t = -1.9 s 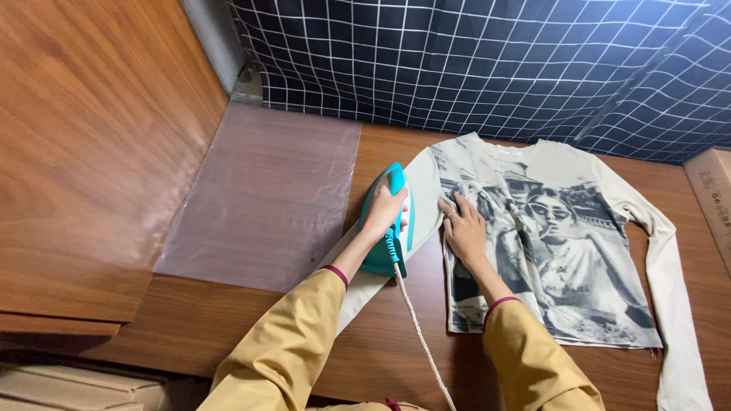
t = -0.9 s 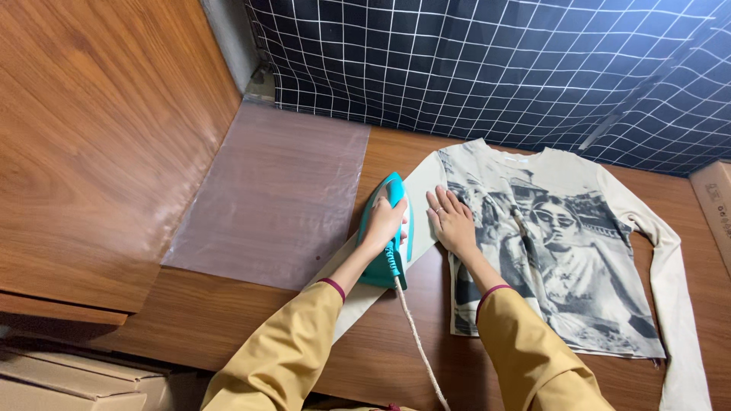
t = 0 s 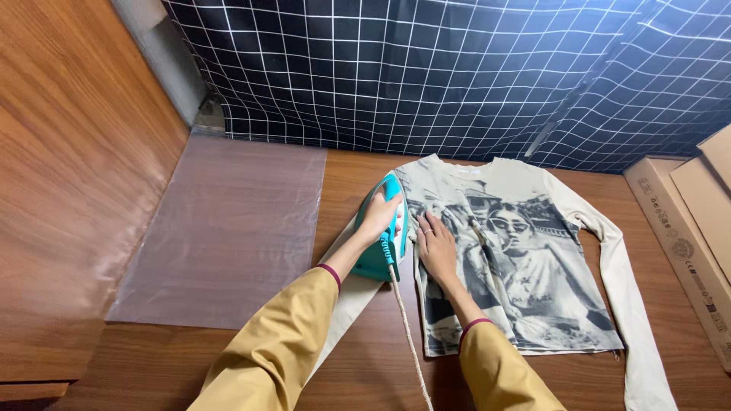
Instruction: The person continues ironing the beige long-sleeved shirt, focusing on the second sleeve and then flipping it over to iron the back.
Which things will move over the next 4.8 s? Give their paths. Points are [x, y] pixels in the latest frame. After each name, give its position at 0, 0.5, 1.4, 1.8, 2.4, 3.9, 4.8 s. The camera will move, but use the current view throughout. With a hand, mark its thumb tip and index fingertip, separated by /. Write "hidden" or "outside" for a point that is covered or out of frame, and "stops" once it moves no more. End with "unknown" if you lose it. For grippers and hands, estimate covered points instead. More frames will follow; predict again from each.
teal and white iron: [382, 226] [374, 231] [376, 228] [384, 254] [379, 232] [441, 205] [369, 227]
left hand: [401, 198]/[396, 203] [392, 201]/[386, 207] [382, 197]/[381, 198] [335, 199]/[337, 203] [330, 279]/[328, 259] [395, 189]/[399, 180] [309, 247]/[298, 229]
right hand: [420, 232]/[418, 218] [420, 233]/[419, 218] [368, 188]/[379, 188] [371, 218]/[383, 204] [368, 194]/[381, 186] [440, 175]/[454, 168] [353, 192]/[364, 177]

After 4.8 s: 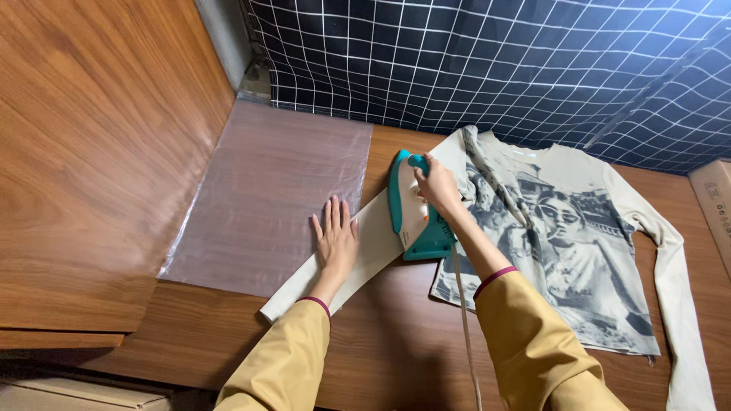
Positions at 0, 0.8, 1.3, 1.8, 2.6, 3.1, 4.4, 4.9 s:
teal and white iron: [421, 208] [404, 235] [422, 224] [377, 245] [321, 290] [364, 276] [353, 290] [295, 332]
left hand: [355, 223]/[345, 204] [344, 216]/[331, 198] [360, 195]/[345, 185] [394, 210]/[379, 212] [321, 253]/[306, 256] [376, 235]/[355, 238] [353, 247]/[336, 251] [283, 295]/[269, 300]
right hand: [410, 170]/[420, 155] [392, 200]/[399, 181] [419, 172]/[427, 165] [415, 206]/[410, 186] [398, 224]/[400, 198] [403, 221]/[402, 197] [396, 229]/[402, 201] [396, 230]/[403, 201]

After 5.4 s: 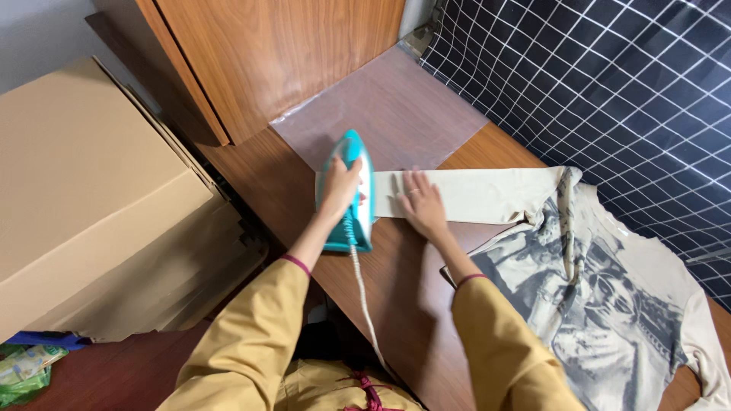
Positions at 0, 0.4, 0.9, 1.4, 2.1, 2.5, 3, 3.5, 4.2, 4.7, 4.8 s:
teal and white iron: [348, 194] [343, 204] [294, 194] [347, 203] [289, 199] [340, 199] [316, 199] [446, 184] [529, 231] [521, 230] [519, 231]
beige printed long-sleeved shirt: [592, 299] [592, 299] [592, 299] [592, 299] [592, 299] [592, 299] [592, 299] [592, 299] [585, 320] [570, 314] [554, 306]
left hand: [360, 160]/[349, 165] [356, 167]/[347, 176] [318, 157]/[306, 162] [361, 166]/[347, 170] [315, 161]/[303, 169] [352, 162]/[343, 169] [329, 160]/[316, 167] [470, 159]/[466, 170] [450, 181]/[440, 159] [412, 155]/[410, 154] [393, 143]/[392, 142]
right hand: [399, 196]/[404, 171] [391, 199]/[395, 176] [390, 199]/[395, 177] [391, 198]/[396, 176] [392, 197]/[397, 177] [394, 199]/[399, 177] [391, 195]/[399, 178] [472, 162]/[458, 167] [540, 222]/[535, 242] [539, 226]/[531, 243] [538, 225]/[529, 242]

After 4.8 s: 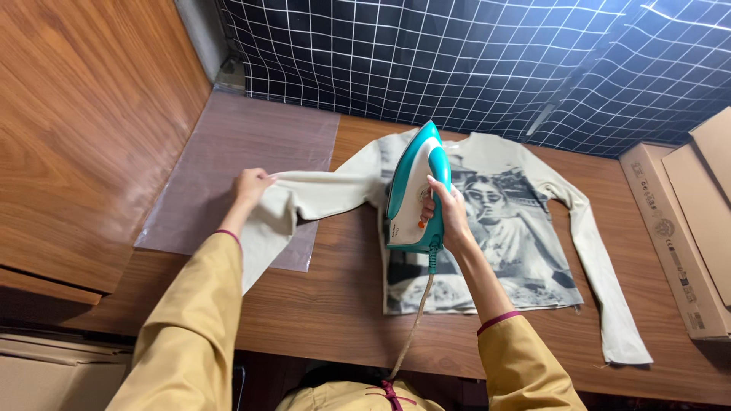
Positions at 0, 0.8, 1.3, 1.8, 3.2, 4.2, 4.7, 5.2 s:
teal and white iron: [418, 190] [433, 191] [422, 195] [413, 196] [536, 159] [508, 152] stops
beige printed long-sleeved shirt: [474, 223] [425, 231] [415, 234] [344, 222] stops
left hand: [271, 181]/[270, 180] [313, 179]/[295, 174] [306, 162]/[298, 160] [326, 174]/[316, 165] [396, 215]/[389, 203] [436, 200]/[425, 180] [446, 197]/[436, 178] [434, 196]/[426, 180]
right hand: [427, 177]/[430, 193] [440, 181]/[442, 195] [431, 182]/[432, 197] [419, 179]/[422, 195] [540, 175]/[535, 187] [490, 187]/[504, 184] [522, 231]/[537, 238] [532, 224]/[540, 217]

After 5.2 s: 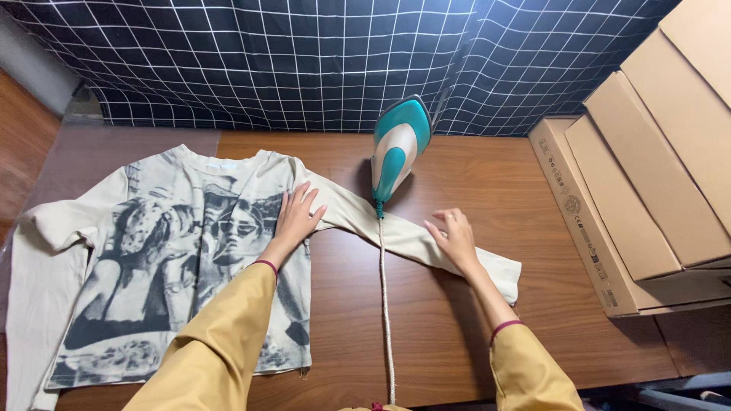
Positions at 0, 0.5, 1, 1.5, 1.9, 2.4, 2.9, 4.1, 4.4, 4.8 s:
teal and white iron: [399, 148] [403, 150] [421, 161] [443, 161] [447, 164] [452, 157] [500, 152] stops
left hand: [325, 208]/[317, 191] [328, 209]/[332, 195] [374, 227]/[378, 221] [323, 211]/[323, 205] [341, 227]/[342, 198] [395, 239]/[400, 224] [412, 230]/[416, 215] [309, 192]/[311, 176] [318, 187]/[330, 171] [324, 175]/[324, 171]
right hand: [426, 224]/[435, 215] [393, 183]/[411, 166] [430, 189]/[445, 175] [458, 181]/[473, 170] [443, 208]/[480, 187] [455, 210]/[453, 198] [497, 202]/[500, 192] [514, 219]/[517, 219] [519, 219]/[524, 223] [532, 218]/[537, 219]

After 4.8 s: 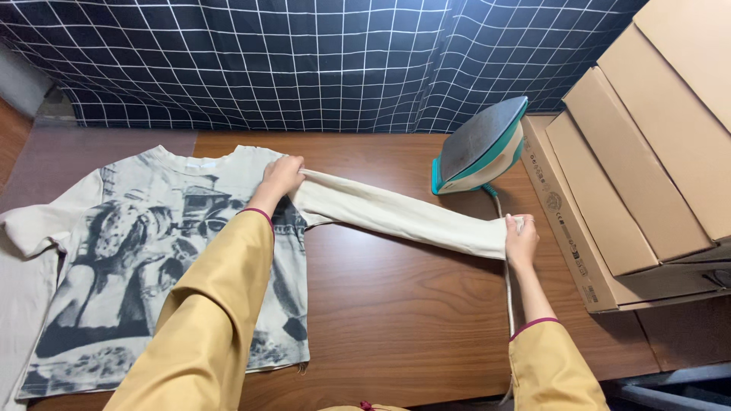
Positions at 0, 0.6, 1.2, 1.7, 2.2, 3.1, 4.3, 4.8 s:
teal and white iron: [481, 151] [481, 151] [481, 151] [481, 151] [481, 151] [477, 149] [395, 188] [337, 203]
left hand: [301, 175]/[301, 171] [321, 188]/[318, 185] [305, 195]/[292, 179] [277, 184]/[273, 171] [293, 187]/[285, 170] [283, 192]/[273, 176] [304, 198]/[299, 185] [284, 196]/[281, 180]
right hand: [510, 215]/[515, 217] [483, 234]/[486, 224] [438, 227]/[457, 211] [389, 218]/[391, 197] [364, 211]/[365, 189] [475, 167]/[508, 163] [401, 174]/[410, 159] [327, 181]/[330, 148]

